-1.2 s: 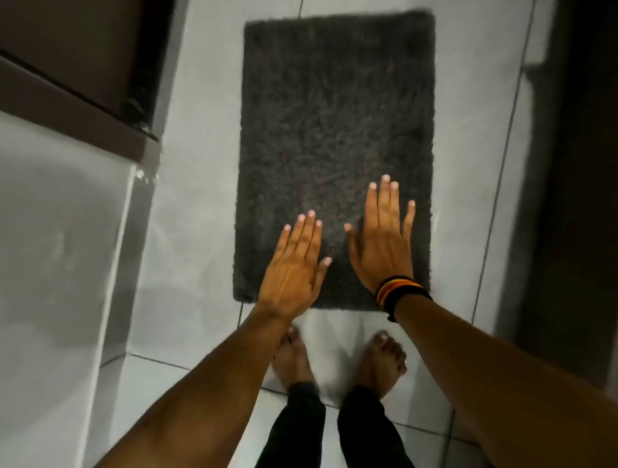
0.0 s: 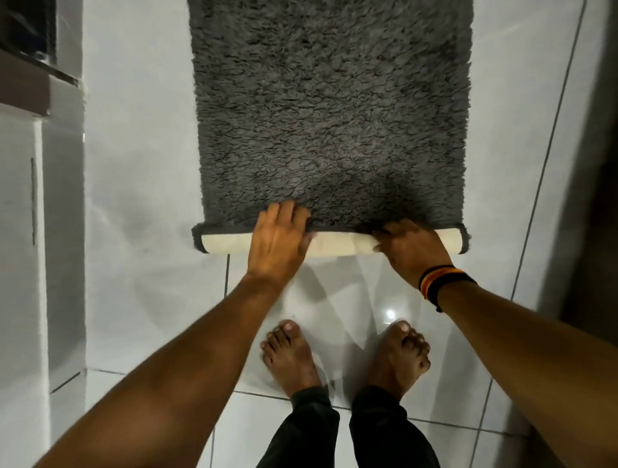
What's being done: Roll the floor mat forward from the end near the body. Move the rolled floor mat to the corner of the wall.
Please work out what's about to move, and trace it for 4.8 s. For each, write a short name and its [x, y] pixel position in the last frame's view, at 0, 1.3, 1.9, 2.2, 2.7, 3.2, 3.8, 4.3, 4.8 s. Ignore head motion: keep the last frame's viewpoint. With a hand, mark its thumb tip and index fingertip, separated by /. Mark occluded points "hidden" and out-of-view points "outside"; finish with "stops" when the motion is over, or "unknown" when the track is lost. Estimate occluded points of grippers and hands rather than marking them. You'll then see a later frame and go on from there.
dark gray shaggy floor mat: [331, 111] outside outside outside outside outside outside hidden hidden
left hand: [312, 236]/[300, 219] [308, 151]/[305, 109] [316, 74]/[307, 13] [317, 45]/outside outside outside outside unknown
right hand: [381, 246]/[378, 232] [393, 203]/[402, 142] [356, 116]/[382, 54] [353, 28]/outside outside outside outside unknown

